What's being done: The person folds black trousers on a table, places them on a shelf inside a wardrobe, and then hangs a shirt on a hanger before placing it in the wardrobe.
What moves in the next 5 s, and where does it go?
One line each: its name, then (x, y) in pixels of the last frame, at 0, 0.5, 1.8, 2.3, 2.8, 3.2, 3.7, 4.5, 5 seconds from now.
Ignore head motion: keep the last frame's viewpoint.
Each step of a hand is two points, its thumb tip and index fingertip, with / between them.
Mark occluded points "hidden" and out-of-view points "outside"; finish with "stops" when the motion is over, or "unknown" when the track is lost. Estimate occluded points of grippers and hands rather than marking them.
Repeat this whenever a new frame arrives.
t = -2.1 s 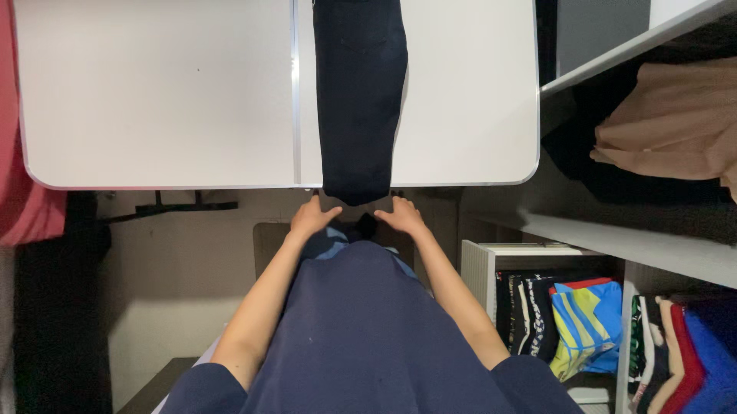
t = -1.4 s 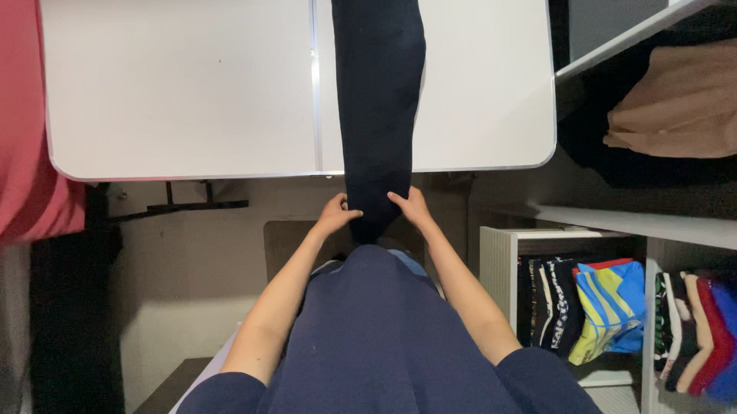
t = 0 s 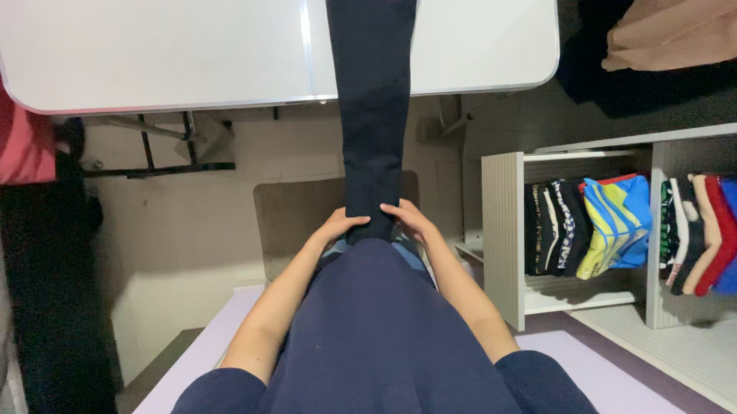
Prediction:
black trousers: (373, 103) (366, 70) outside outside outside outside outside outside outside
left hand: (367, 220)/(367, 212) (361, 198)/(341, 177) outside outside outside outside outside outside outside
right hand: (383, 206)/(379, 204) (382, 195)/(395, 174) outside outside outside outside outside outside outside

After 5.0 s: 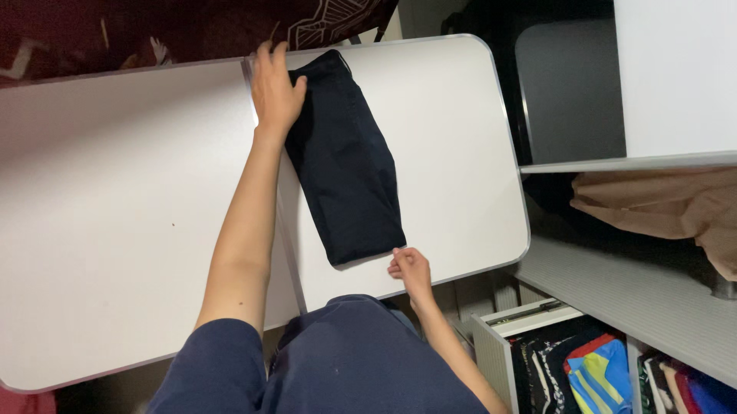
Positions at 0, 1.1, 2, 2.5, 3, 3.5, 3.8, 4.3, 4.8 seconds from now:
black trousers: (344, 163) (358, 200) stops
left hand: (301, 79)/(282, 45) (284, 210)/(278, 197) (316, 222)/(291, 186) (354, 214)/(361, 188) (339, 213)/(329, 181) (300, 201)/(282, 167) (336, 187)/(340, 162) (342, 198)/(343, 170) (333, 195)/(328, 172)
right hand: (396, 249)/(395, 256) (454, 202)/(480, 193) (418, 228)/(452, 207) (362, 215)/(367, 186) (400, 214)/(423, 190) (437, 213)/(459, 190) (351, 178)/(357, 154) (354, 181)/(364, 152) (405, 160)/(411, 164)

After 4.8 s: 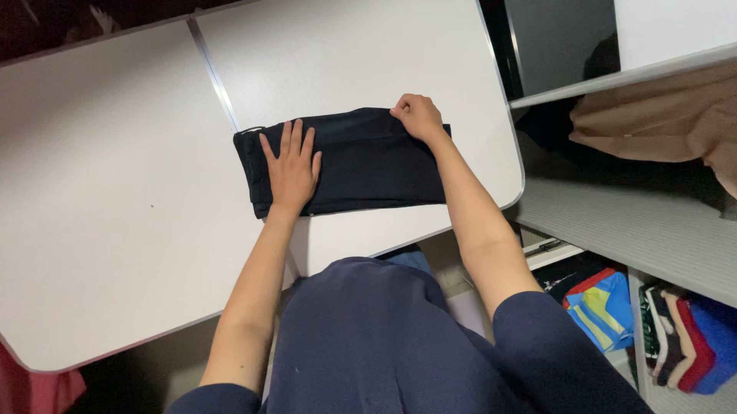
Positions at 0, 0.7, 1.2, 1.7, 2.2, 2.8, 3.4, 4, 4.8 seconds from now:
black trousers: (348, 162) (352, 164) (346, 163) (358, 162) (363, 161) (341, 156) (363, 203) (373, 190) (367, 139)
left hand: (319, 152)/(310, 129) (305, 158)/(301, 134) (301, 160)/(288, 135) (303, 164)/(273, 139) (329, 145)/(298, 116) (385, 220)/(382, 208) (355, 232)/(353, 215) (339, 175)/(332, 168) (358, 191)/(346, 186)
right hand: (391, 110)/(399, 114) (410, 126)/(418, 130) (429, 109)/(433, 111) (422, 153)/(458, 121) (447, 169)/(437, 165) (436, 208)/(436, 179) (415, 228)/(403, 211) (394, 158)/(396, 154) (406, 100)/(399, 93)

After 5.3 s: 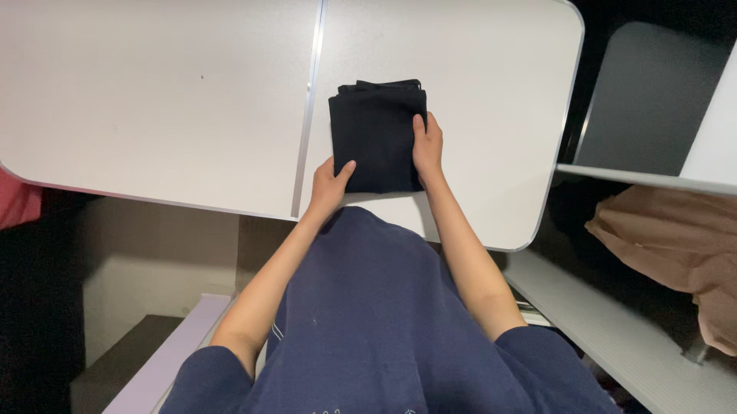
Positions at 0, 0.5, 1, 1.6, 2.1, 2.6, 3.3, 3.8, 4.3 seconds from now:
left hand: (353, 163)/(352, 156) (351, 144)/(337, 144) (350, 155)/(346, 157) (342, 146)/(338, 152) (340, 144)/(338, 146) (342, 154)/(337, 147) (340, 162)/(328, 157) (336, 183)/(327, 182) (327, 181)/(320, 177)
right hand: (418, 116)/(412, 117) (425, 110)/(418, 125) (419, 108)/(416, 115) (417, 161)/(421, 155) (437, 167)/(435, 171) (415, 168)/(419, 171) (424, 180)/(427, 175) (430, 187)/(435, 184) (441, 184)/(445, 186)

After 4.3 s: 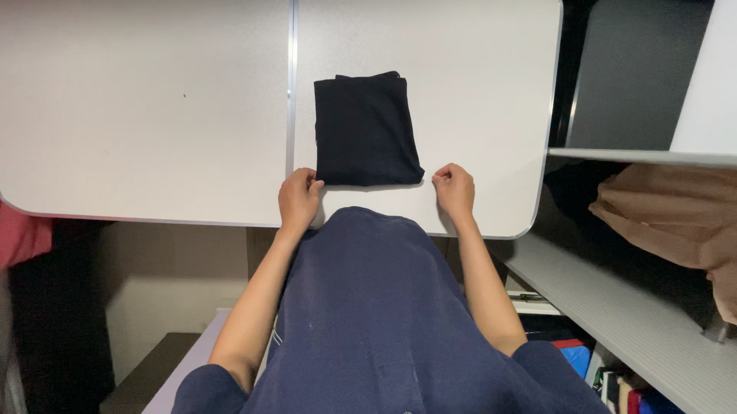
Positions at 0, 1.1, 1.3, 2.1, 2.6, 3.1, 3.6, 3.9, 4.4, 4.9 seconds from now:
black trousers: (366, 131) (366, 131) (366, 131) (366, 131) (366, 131) (353, 125) (354, 111) (410, 163) (388, 176) (374, 184)
left hand: (320, 181)/(313, 177) (373, 132)/(359, 93) (369, 128)/(351, 91) (370, 99)/(368, 67) (361, 91)/(360, 67) (370, 182)/(380, 145) (368, 138)/(367, 127) (339, 113)/(368, 120) (352, 152)/(345, 133) (318, 123)/(322, 151)
right hand: (436, 178)/(439, 179) (377, 123)/(401, 90) (380, 122)/(404, 91) (383, 96)/(404, 65) (427, 140)/(439, 122) (406, 175)/(408, 162) (427, 168)/(419, 164) (445, 170)/(418, 163) (458, 166)/(433, 155) (425, 170)/(419, 156)

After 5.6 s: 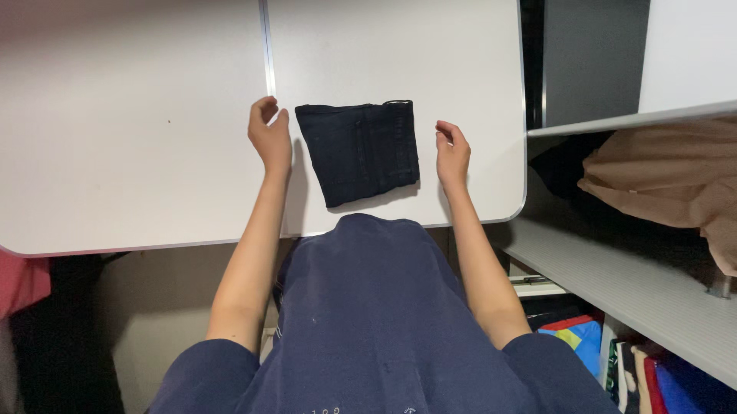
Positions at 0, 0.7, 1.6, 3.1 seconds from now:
black trousers: (363, 152) (363, 152) (357, 159) (424, 200)
left hand: (282, 110)/(274, 97) (360, 147)/(338, 113) (324, 170)/(304, 162) (395, 187)/(403, 161)
right hand: (440, 134)/(438, 121) (365, 145)/(389, 107) (385, 168)/(411, 149) (450, 232)/(453, 217)

